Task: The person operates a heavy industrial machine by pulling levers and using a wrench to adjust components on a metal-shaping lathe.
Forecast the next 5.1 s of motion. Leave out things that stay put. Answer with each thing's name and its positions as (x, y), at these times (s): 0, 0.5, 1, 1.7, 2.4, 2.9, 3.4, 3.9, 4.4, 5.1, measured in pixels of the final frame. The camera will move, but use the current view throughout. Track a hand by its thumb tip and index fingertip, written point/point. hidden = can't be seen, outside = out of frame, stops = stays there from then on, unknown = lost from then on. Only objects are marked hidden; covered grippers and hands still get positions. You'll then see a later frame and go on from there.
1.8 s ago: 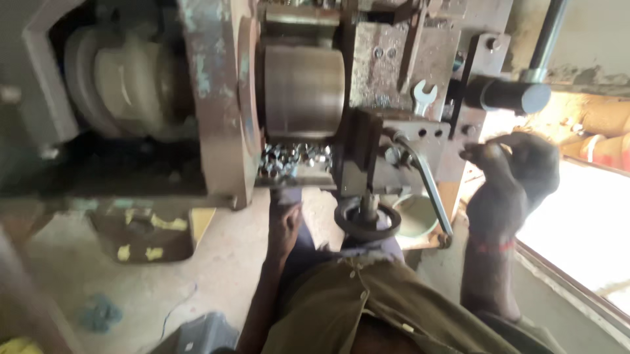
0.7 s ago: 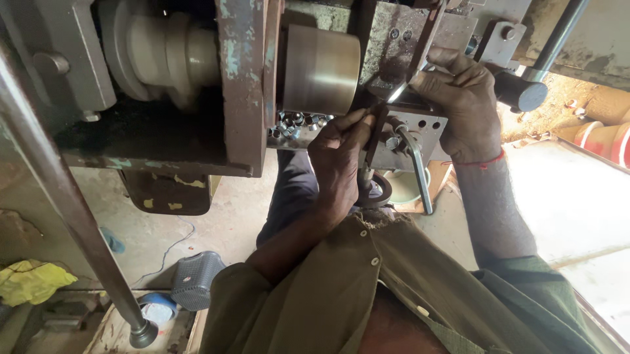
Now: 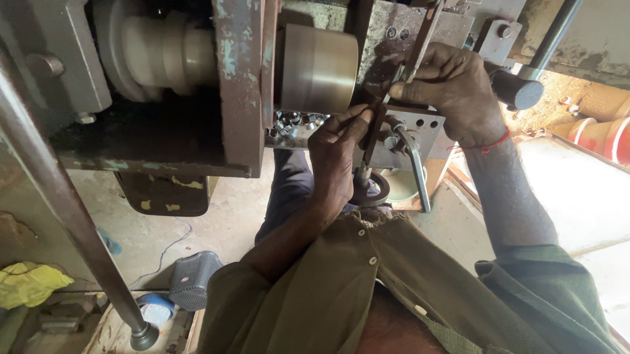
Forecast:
L-shaped steel hex key: (416, 162) (416, 162) (416, 162) (416, 162) (416, 162) (416, 162) (416, 162) (404, 165) (380, 155) (420, 144)
left hand: (366, 119)/(367, 107) (366, 118)/(365, 107) (364, 118)/(363, 107) (364, 122)/(364, 103) (369, 136)/(372, 95) (372, 156)/(372, 95) (369, 157)/(374, 96) (370, 162)/(376, 101) (367, 160)/(374, 105) (365, 158)/(371, 98)
right hand: (394, 94)/(398, 71) (392, 98)/(391, 65) (387, 98)/(387, 73) (390, 99)/(380, 89) (386, 102)/(384, 89) (387, 101)/(385, 83) (470, 120)/(481, 120) (388, 222)/(398, 210) (327, 195)/(323, 166) (456, 144)/(464, 140)

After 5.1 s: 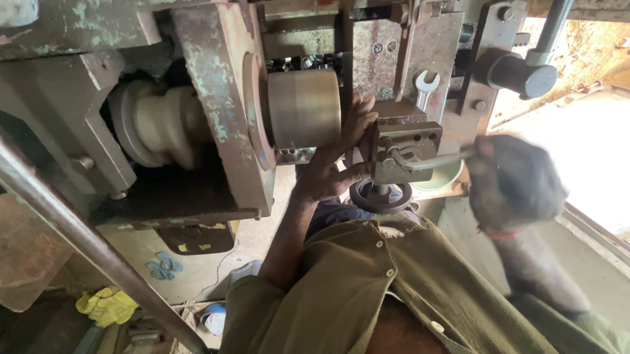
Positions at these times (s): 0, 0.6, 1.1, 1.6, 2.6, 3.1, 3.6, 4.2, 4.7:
L-shaped steel hex key: (428, 163) (428, 157) (428, 151) (435, 151) (433, 133) (434, 131) (436, 155) (430, 161) (430, 164)
left hand: (378, 176)/(374, 115) (369, 157)/(377, 126) (377, 175)/(375, 119) stops
right hand: (473, 152)/(482, 148) (318, 156)/(316, 153) (450, 122)/(478, 104) (437, 159)/(475, 106) (472, 75)/(474, 81) (452, 103)/(453, 87) (454, 137)/(472, 110) (434, 171)/(474, 134) (422, 177)/(474, 155)

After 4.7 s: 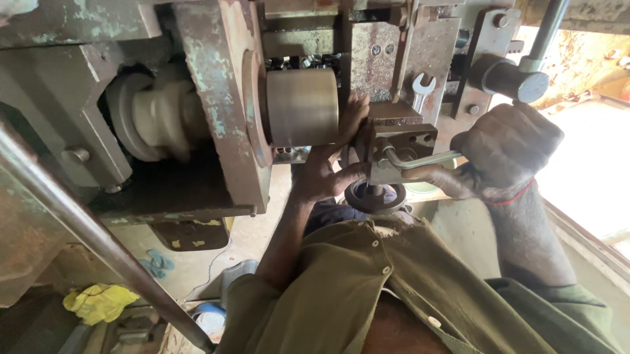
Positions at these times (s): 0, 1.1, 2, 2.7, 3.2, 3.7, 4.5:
L-shaped steel hex key: (425, 161) (431, 172) (420, 172) (419, 106) hidden hidden hidden
left hand: (374, 175)/(366, 110) (387, 190)/(373, 180) (377, 188)/(378, 180) (380, 173)/(381, 175) (371, 141)/(365, 109) (370, 158)/(360, 120) (337, 190)/(340, 162)
right hand: (417, 175)/(470, 154) (422, 171)/(466, 152) (402, 174)/(435, 148) (408, 157)/(437, 132) unknown

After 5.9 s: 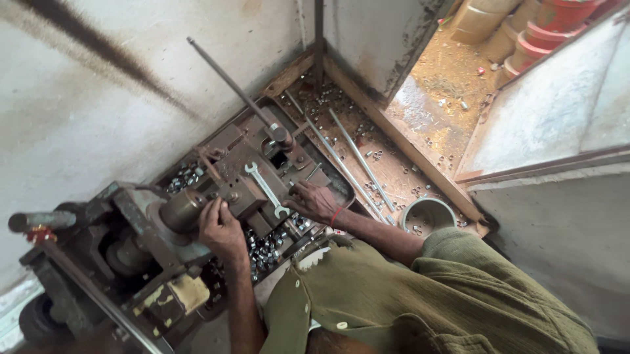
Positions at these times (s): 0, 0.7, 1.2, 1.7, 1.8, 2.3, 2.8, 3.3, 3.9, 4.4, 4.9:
L-shaped steel hex key: (310, 174) (308, 202) stops
silver double open-ended wrench: (267, 191) (265, 212) (276, 201) (266, 239) (252, 250) (246, 254) (245, 257) (246, 256) (243, 257) (234, 261) (295, 204)
left hand: (223, 202)/(218, 197) (227, 226)/(221, 224) (223, 227)/(214, 226) (210, 244)/(225, 236) (199, 246)/(223, 238) (215, 238)/(223, 238) (241, 254)/(229, 247) (238, 273)/(230, 245) (231, 286)/(250, 248) (235, 278)/(242, 250) (224, 329)/(215, 319)
right hand: (287, 206)/(295, 195) (275, 228)/(289, 209) (287, 211)/(285, 201) (275, 252)/(276, 259) (258, 263)/(259, 270) (240, 269)/(242, 276) (231, 272)/(237, 285) (224, 278)/(234, 289) (202, 282)/(210, 291) (206, 290)/(215, 303) (284, 225)/(283, 214)

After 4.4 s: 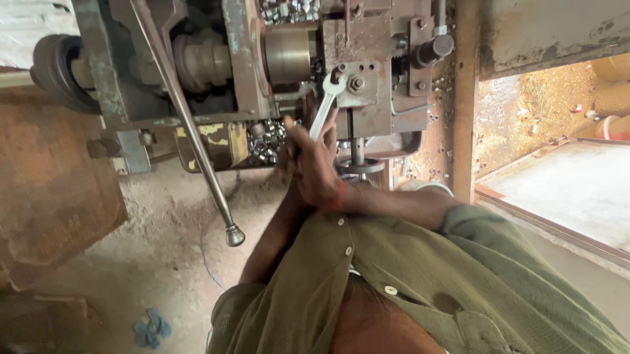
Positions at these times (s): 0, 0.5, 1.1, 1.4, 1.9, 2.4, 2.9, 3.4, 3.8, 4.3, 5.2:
silver double open-ended wrench: (319, 120) (388, 107) (358, 119) stops
long chrome lever with knob: (180, 106) (180, 106) (199, 98) (202, 109) (192, 128) (181, 133) (114, 126) (95, 108) (103, 128) (82, 123) hidden
steel feed lever with round hub: (441, 14) (441, 14) (441, 14) outside (491, 13) (496, 105) (442, 152) (438, 160) stops
black handwheel: (359, 166) (359, 166) (359, 166) (359, 166) (359, 166) (359, 166) (359, 166) (359, 166) (337, 186) (340, 182) (348, 204)
left hand: (312, 136)/(335, 115) (268, 172)/(262, 158) (262, 185)/(212, 179) (252, 192)/(233, 181) (238, 207)/(228, 199) (228, 210)/(196, 192) (145, 232)/(105, 209) (99, 239)/(80, 222) (45, 261)/(64, 246) outside/(16, 248) unknown
right hand: (301, 130)/(303, 149) (383, 120)/(385, 109) (481, 1)/(475, 4) outside (512, 4)/(521, 13) (504, 123)/(523, 133) (446, 174)/(447, 180) (399, 192)/(419, 187) (337, 194)/(334, 195) (324, 200)/(323, 213) (322, 219)/(322, 208)

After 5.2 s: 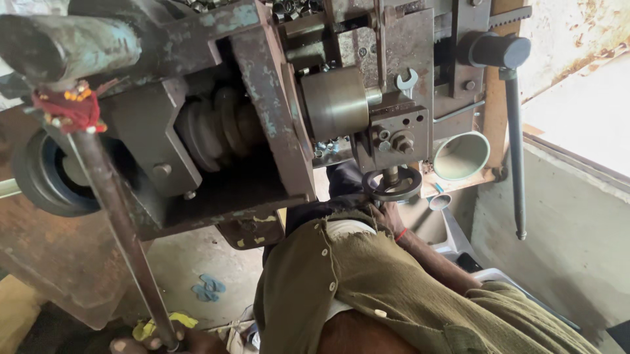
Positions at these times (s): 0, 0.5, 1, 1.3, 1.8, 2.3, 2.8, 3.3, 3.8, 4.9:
long chrome lever with knob: hidden hidden hidden (123, 251) (124, 232) (96, 213) (102, 212) (98, 218) stops
black handwheel: (392, 183) (386, 187) (386, 186) (387, 183) (383, 173) (386, 179) (386, 175) (385, 176) (384, 181) (386, 186)
right hand: (368, 204)/(366, 192) (363, 211)/(359, 200) (361, 208)/(361, 195) (358, 205)/(361, 190) (353, 195)/(358, 181) (360, 201)/(362, 188) (378, 192)/(377, 191) (389, 183)/(387, 180) (395, 203)/(386, 207) (387, 203)/(368, 210)

